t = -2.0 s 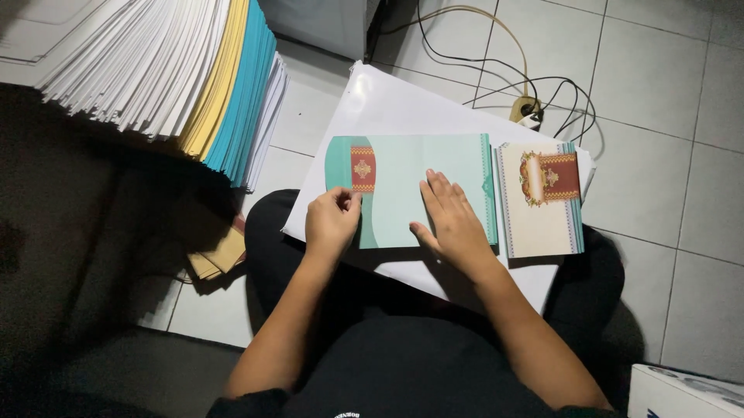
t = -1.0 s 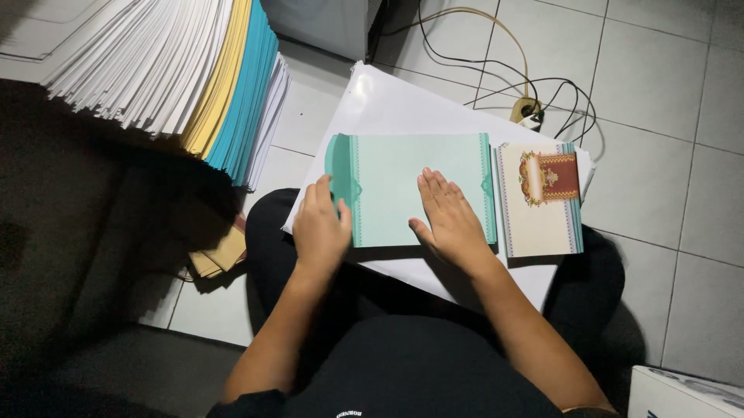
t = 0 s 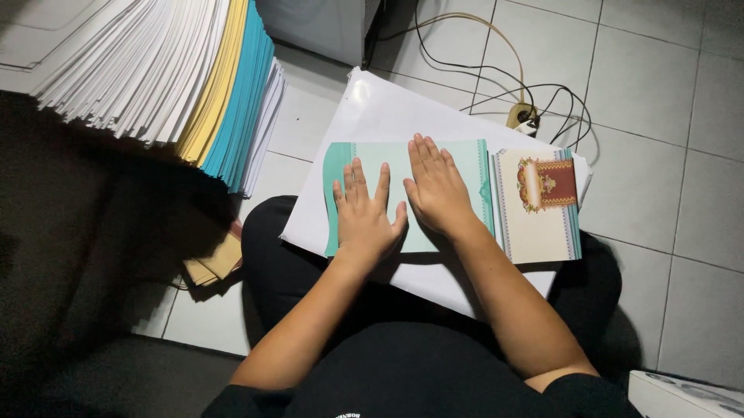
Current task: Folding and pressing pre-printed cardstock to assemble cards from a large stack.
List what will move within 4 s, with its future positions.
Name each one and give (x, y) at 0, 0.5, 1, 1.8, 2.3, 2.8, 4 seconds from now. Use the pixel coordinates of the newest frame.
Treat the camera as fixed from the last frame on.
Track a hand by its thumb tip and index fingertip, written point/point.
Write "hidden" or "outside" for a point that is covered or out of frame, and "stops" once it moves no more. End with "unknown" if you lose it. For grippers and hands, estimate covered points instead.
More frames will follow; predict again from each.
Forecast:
left hand: (404, 206)/(385, 165) (402, 204)/(384, 164) (383, 176)/(360, 145) (386, 175)/(359, 144) (399, 206)/(388, 171) (396, 179)/(365, 148) (393, 216)/(383, 182)
right hand: (405, 180)/(411, 144) (410, 199)/(412, 161) (413, 226)/(416, 189) (419, 225)/(431, 188) (406, 174)/(410, 139) (415, 223)/(420, 185) (406, 189)/(411, 153)

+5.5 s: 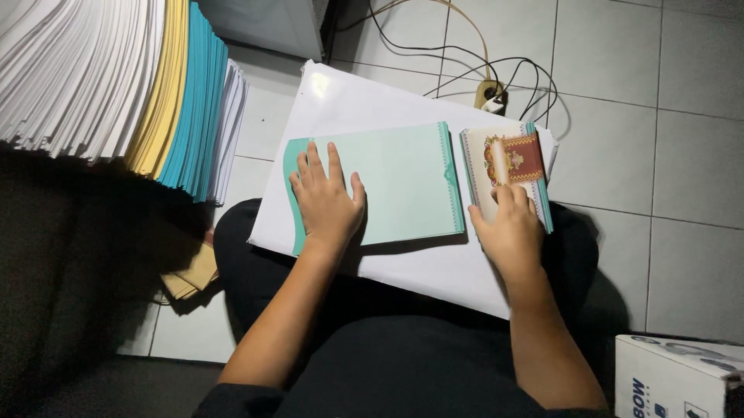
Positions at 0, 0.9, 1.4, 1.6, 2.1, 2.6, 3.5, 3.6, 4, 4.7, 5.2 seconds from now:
teal and cream folding card: (507, 180) (385, 187) (389, 182) (392, 185) (389, 189) (387, 188) (377, 188) stops
left hand: (355, 175)/(332, 145) (354, 201)/(369, 207) (342, 191)/(347, 196) (328, 194)/(330, 199) (329, 197)/(331, 203) (329, 197)/(330, 201) (309, 214)/(283, 166) (314, 214)/(294, 158) (372, 178)/(327, 150) (370, 172)/(330, 143) (364, 168)/(326, 138)
right hand: (471, 212)/(493, 200) (413, 209)/(432, 171) (441, 207)/(436, 195) (463, 210)/(471, 218) (427, 205)/(439, 184) (384, 195)/(388, 169) (384, 194)/(381, 155) (383, 194)/(380, 155) (382, 191)/(381, 152) (379, 185)/(381, 146) (385, 158)/(391, 121)

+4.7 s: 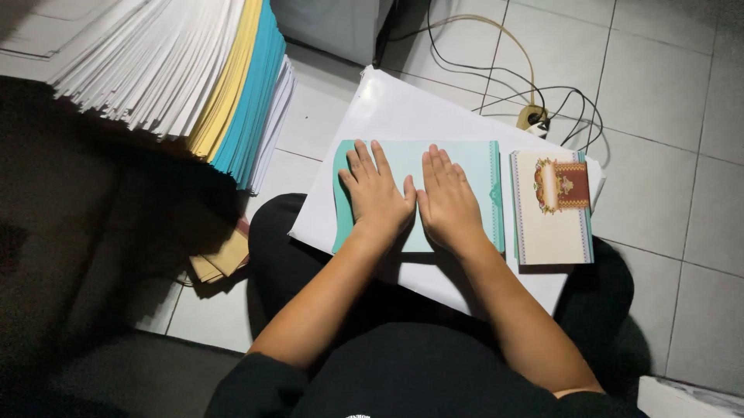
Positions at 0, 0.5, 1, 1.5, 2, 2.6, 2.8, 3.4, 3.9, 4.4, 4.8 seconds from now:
teal and cream folding card: (552, 208) (552, 208) (552, 208) (552, 208) (552, 208) (552, 208) (552, 208) (552, 208) (552, 208) (552, 205) (549, 193)
left hand: (410, 179)/(374, 145) (404, 174)/(371, 139) (405, 176)/(372, 140) (408, 188)/(391, 152) (407, 185)/(385, 147) (410, 186)/(381, 148) (408, 184)/(380, 147) (406, 178)/(373, 140) (398, 174)/(394, 149) (398, 178)/(394, 151) (425, 194)/(423, 168)
right hand: (418, 192)/(425, 155) (427, 167)/(438, 132) (422, 200)/(433, 162) (420, 167)/(427, 131) (417, 168)/(426, 133) (415, 192)/(426, 155) (415, 167)/(425, 129) (416, 173)/(424, 136) (472, 191)/(466, 178) (509, 206)/(530, 204) (574, 204)/(568, 225)

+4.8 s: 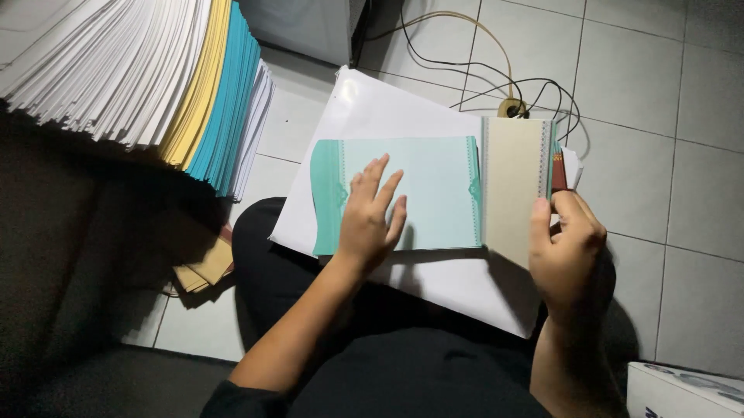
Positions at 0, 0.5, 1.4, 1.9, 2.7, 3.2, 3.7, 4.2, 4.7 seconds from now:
teal and cream folding card: (522, 192) (408, 205) (415, 195) (412, 198) (408, 196) (401, 197) stops
left hand: (404, 198)/(401, 172) (383, 210)/(397, 235) (351, 194)/(349, 201) (351, 195)/(346, 201) (374, 207)/(336, 173) (330, 208)/(331, 185) (404, 194)/(369, 156) (400, 181)/(371, 145) (400, 183)/(368, 144)
right hand: (548, 201)/(543, 223) (406, 225)/(433, 190) (471, 217)/(485, 227) (404, 199)/(418, 163) (415, 203)/(407, 163) (417, 203)/(408, 162) (420, 209)/(407, 175) (411, 189)/(404, 155) (412, 164)/(434, 133)

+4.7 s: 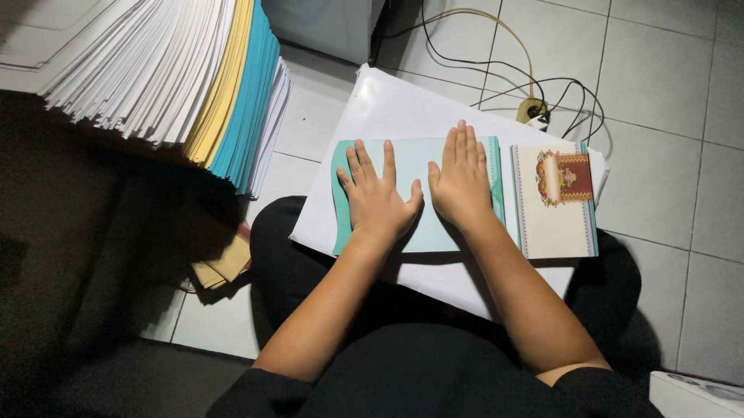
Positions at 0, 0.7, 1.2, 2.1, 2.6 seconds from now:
left hand: (419, 183)/(386, 144) (413, 180)/(384, 143) (414, 178)/(386, 142) (417, 184)/(389, 147) (402, 181)/(390, 153)
right hand: (430, 163)/(453, 131) (427, 165)/(437, 128) (420, 192)/(424, 154) (421, 193)/(453, 154) (500, 221)/(536, 205)

